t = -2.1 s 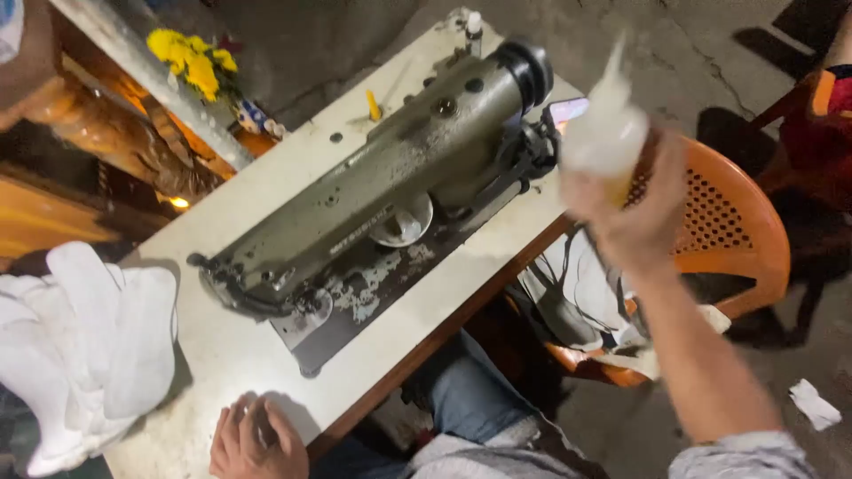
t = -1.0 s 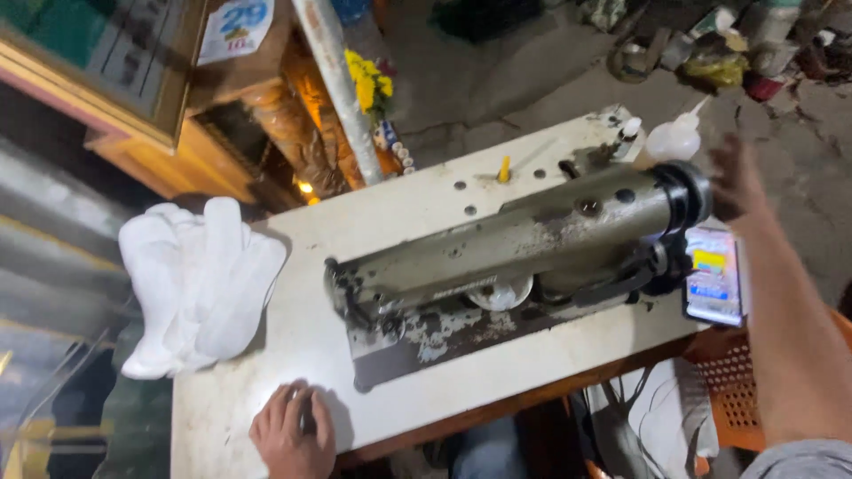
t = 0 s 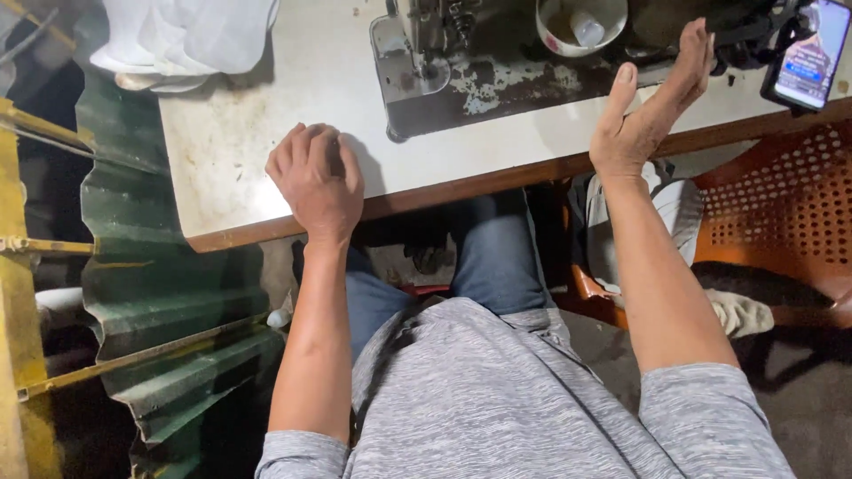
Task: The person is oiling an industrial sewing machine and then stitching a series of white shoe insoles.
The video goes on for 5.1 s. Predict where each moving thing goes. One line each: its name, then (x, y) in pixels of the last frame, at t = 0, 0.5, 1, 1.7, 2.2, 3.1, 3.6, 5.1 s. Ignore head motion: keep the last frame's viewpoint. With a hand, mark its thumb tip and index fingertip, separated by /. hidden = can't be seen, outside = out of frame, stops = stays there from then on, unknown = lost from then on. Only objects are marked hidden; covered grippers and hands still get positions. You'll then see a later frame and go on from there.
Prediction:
beige cloth rag: (736, 314) (736, 314) (736, 314) (758, 305) (705, 308) (774, 290) stops
left hand: (336, 143)/(337, 137) (347, 142)/(344, 132) (355, 132)/(353, 127) (353, 130)/(352, 135) (348, 139)/(349, 136) (340, 148)/(339, 142) stops
right hand: (635, 72)/(686, 34) (653, 63)/(722, 26) (650, 76)/(719, 38) (756, 298)/(773, 299) (753, 329)/(724, 351) outside outside outside

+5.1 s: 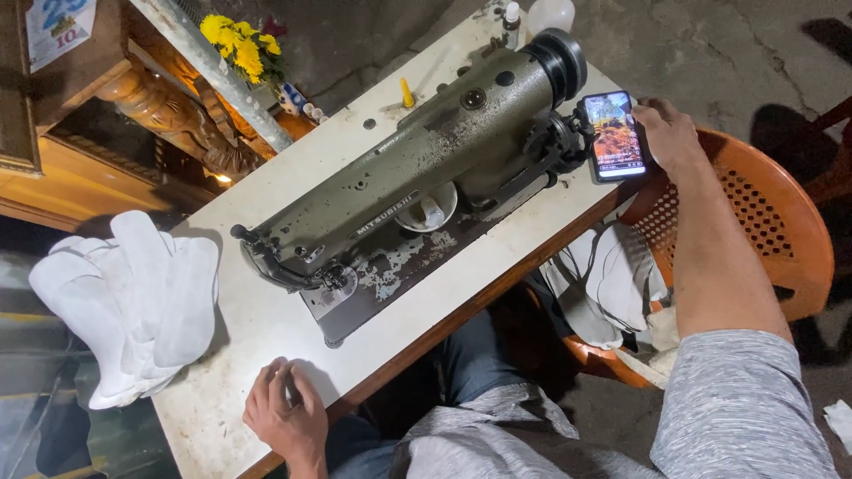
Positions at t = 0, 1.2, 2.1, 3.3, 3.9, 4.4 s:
white shoe insole: hidden hidden hidden (612, 268) (631, 282) (554, 352)
left hand: (293, 371)/(286, 368) (295, 373)/(292, 369) (296, 373)/(295, 370) (292, 355)/(294, 353) (295, 357)/(296, 354) (366, 385)/(339, 352)
right hand: (640, 108)/(637, 112) (625, 110)/(640, 107) (630, 110)/(637, 106) (590, 295)/(609, 290) (653, 276)/(647, 283) (596, 334)/(595, 322)

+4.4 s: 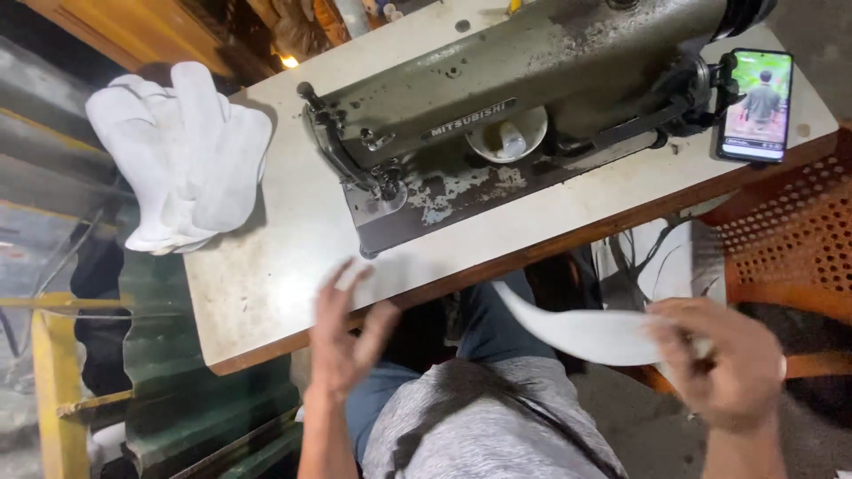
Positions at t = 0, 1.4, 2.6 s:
white shoe insole: (599, 335) (387, 266) (397, 279)
left hand: (390, 310)/(370, 269) (386, 280)/(384, 236) (403, 272)/(382, 241)
right hand: (658, 330)/(658, 316) (421, 246)/(396, 239) (419, 248)/(402, 242)

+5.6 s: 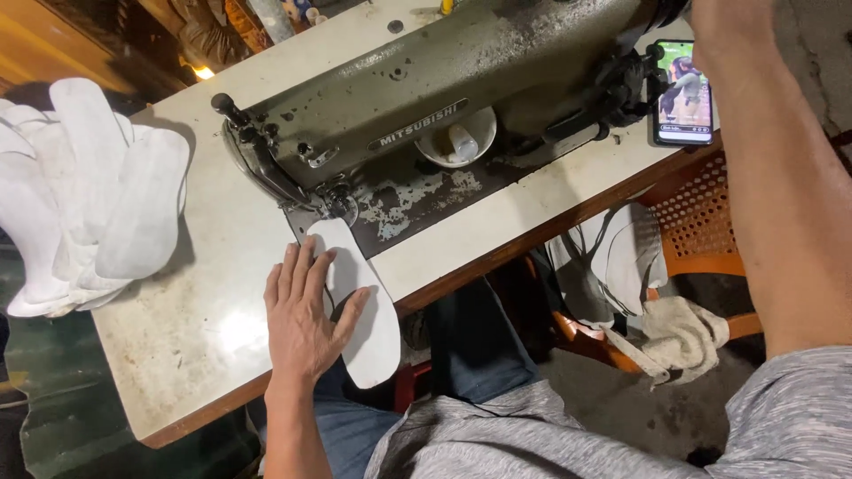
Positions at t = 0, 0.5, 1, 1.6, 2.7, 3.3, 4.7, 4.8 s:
white shoe insole: (355, 302) (355, 301) (354, 302) (352, 301) (345, 298) (338, 285) (330, 261) (330, 260)
small dark thread snips: hidden hidden hidden (305, 253) (299, 254) (287, 237) stops
left hand: (369, 291)/(333, 252) (368, 290)/(333, 253) (367, 289)/(332, 250) (364, 289)/(327, 247) (351, 287)/(318, 250) stops

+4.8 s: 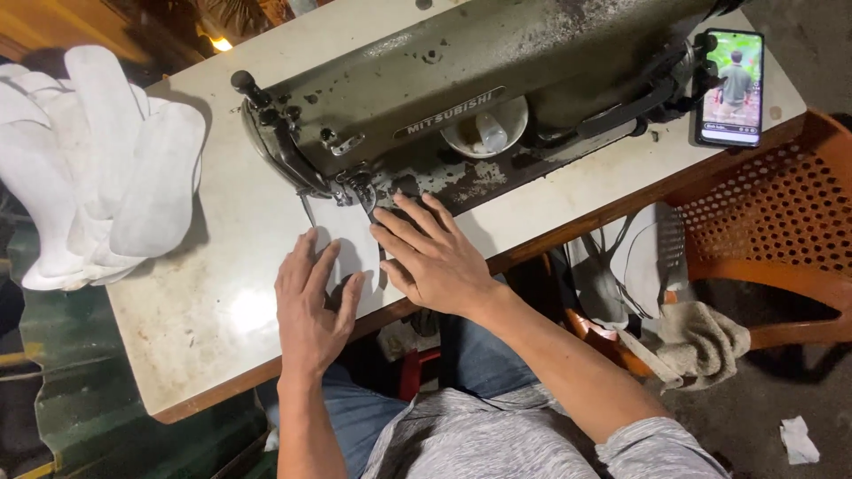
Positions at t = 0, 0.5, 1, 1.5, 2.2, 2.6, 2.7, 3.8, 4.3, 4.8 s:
white shoe insole: (346, 242) (342, 241) (339, 232) (341, 223) (325, 211) (317, 205) (318, 205) (268, 227) (287, 244) (311, 253)
left hand: (364, 273)/(338, 244) (366, 271)/(337, 240) (361, 264)/(330, 217) (338, 245)/(321, 209) (325, 230)/(318, 196) (323, 223)/(315, 190) (324, 221)/(314, 187) (327, 246)/(314, 218) (325, 257)/(311, 236) (338, 278)/(327, 250)
right hand: (383, 263)/(369, 229) (375, 263)/(361, 227) (377, 262)/(363, 223) (367, 265)/(370, 231) (353, 264)/(360, 229) stops

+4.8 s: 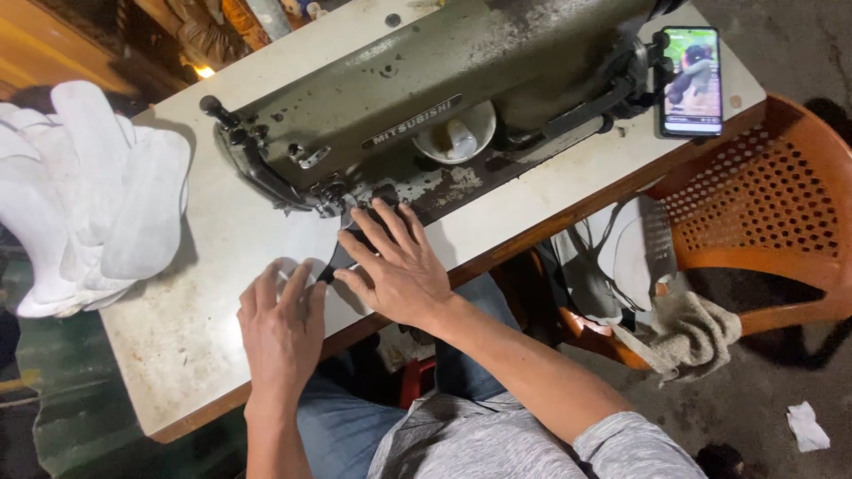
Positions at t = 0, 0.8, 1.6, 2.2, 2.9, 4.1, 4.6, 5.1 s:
white shoe insole: (293, 266) (321, 283) (331, 275) (329, 267) (322, 261) (322, 245) (322, 240) (319, 235)
small dark thread snips: hidden (312, 306) (323, 312) (325, 305) (320, 292) (318, 269) (313, 260) (303, 247)
left hand: (320, 289)/(309, 262) (343, 322)/(334, 301) (374, 344)/(351, 306) (373, 336)/(353, 303) (374, 319)/(351, 292) (365, 298)/(350, 265) (357, 291)/(340, 260) (347, 284)/(329, 253)
right hand: (337, 275)/(339, 232) (354, 260)/(342, 234) (363, 258)/(346, 234) (361, 255)/(346, 235) (368, 256)/(345, 238) stops

